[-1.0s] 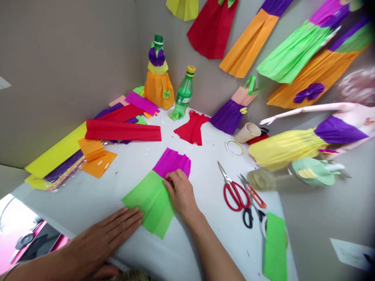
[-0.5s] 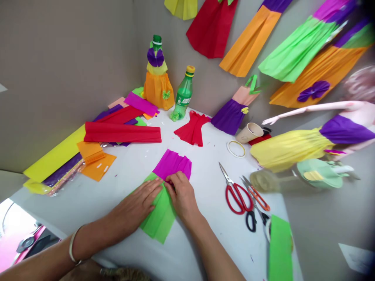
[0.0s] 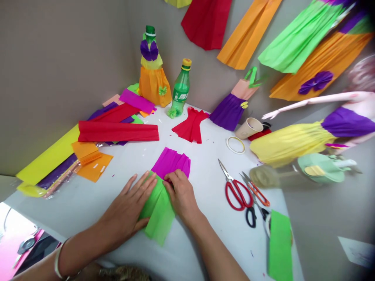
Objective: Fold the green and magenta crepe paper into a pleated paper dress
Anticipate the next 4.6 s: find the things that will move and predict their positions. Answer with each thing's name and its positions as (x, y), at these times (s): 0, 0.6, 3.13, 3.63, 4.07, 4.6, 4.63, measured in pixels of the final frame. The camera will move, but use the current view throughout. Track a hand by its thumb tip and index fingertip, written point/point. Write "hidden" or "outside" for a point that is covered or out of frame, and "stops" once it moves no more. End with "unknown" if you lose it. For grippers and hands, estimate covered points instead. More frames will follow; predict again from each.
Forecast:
left hand: (149, 209)/(157, 181) (158, 217)/(161, 181) (157, 184)/(159, 181) (166, 181)/(166, 181) stops
right hand: (166, 182)/(164, 182) (166, 182)/(164, 182) (164, 180)/(164, 182) (185, 207)/(186, 211) (160, 217)/(168, 228) (168, 218)/(171, 229) (168, 218)/(171, 230)

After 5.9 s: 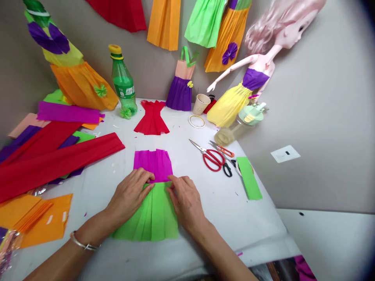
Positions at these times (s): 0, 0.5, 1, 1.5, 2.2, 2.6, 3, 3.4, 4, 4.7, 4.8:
right hand: (171, 187)/(166, 178) (174, 183)/(168, 177) (175, 183)/(170, 175) (175, 182)/(170, 175) (174, 184)/(169, 179) (166, 199)/(157, 200) (169, 198)/(158, 197) (175, 230)/(161, 215) (172, 226)/(159, 219) (168, 224)/(163, 224) (168, 224)/(164, 223)

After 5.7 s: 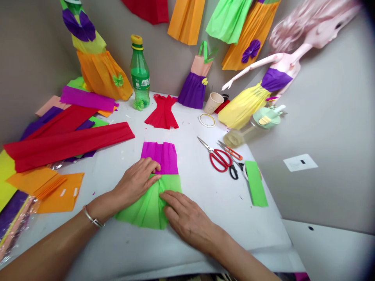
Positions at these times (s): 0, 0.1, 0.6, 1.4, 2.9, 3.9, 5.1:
left hand: (160, 175)/(158, 174) (160, 178)/(158, 174) (159, 185)/(158, 174) stops
right hand: (168, 214)/(166, 214) (168, 213)/(165, 214) (172, 203)/(175, 191) (179, 181)/(178, 170) (168, 188)/(160, 178) stops

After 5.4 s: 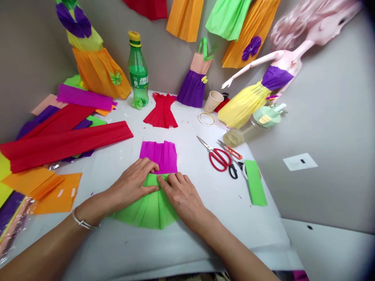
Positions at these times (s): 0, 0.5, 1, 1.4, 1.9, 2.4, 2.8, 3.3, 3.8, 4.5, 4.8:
left hand: (158, 183)/(157, 174) (158, 182)/(157, 174) (158, 182)/(157, 174) (159, 182)/(157, 174) (158, 183)/(157, 174) (156, 177)/(157, 173) stops
right hand: (167, 188)/(159, 177) (166, 188)/(159, 178) (166, 188)/(159, 177) (166, 188)/(159, 177) (166, 188)/(159, 177) (167, 188)/(158, 177) (169, 192)/(159, 180) (169, 196)/(160, 185) (170, 200)/(161, 198) (171, 224)/(163, 218) (171, 256)/(163, 250)

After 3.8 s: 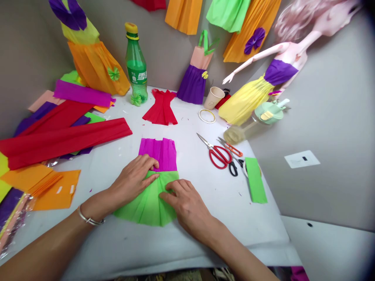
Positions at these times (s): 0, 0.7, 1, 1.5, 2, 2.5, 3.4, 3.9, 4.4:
right hand: (169, 197)/(160, 195) (169, 221)/(162, 215) (170, 252)/(162, 246) (171, 191)/(171, 174) (157, 235)/(159, 203) (168, 219)/(161, 208) (164, 218)/(157, 207) (157, 211)/(153, 202) (161, 201)/(155, 188)

